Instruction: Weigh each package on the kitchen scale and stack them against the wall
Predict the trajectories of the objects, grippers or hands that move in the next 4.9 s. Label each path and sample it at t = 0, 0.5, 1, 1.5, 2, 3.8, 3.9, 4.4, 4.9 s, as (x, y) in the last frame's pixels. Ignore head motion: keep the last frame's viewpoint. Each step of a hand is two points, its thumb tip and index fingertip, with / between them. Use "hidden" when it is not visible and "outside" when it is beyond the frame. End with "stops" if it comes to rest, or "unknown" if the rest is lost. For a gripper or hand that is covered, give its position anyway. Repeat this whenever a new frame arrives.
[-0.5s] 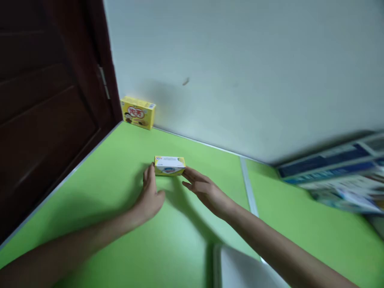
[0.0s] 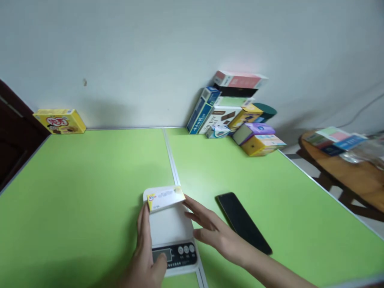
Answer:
small yellow and white soap box: (166, 198) (162, 200) (221, 150) (225, 121) (227, 123) (223, 126) stops
yellow cream puff snack box: (60, 122) (60, 122) hidden hidden hidden (84, 135) (94, 138) (167, 189) (164, 197)
left hand: (158, 250)/(144, 206) (160, 206)/(156, 194) (225, 153)/(224, 145) (225, 129)/(230, 114) (222, 141)/(225, 124) (82, 156)/(70, 142) (92, 166)/(80, 150) (143, 248)/(128, 208) (133, 215)/(117, 184)
right hand: (195, 232)/(179, 194) (189, 207)/(181, 189) (241, 155)/(237, 146) (236, 128)/(241, 119) (232, 137)/(233, 127) (93, 142)/(91, 133) (107, 147)/(104, 134) (197, 221)/(190, 183) (205, 216)/(196, 183)

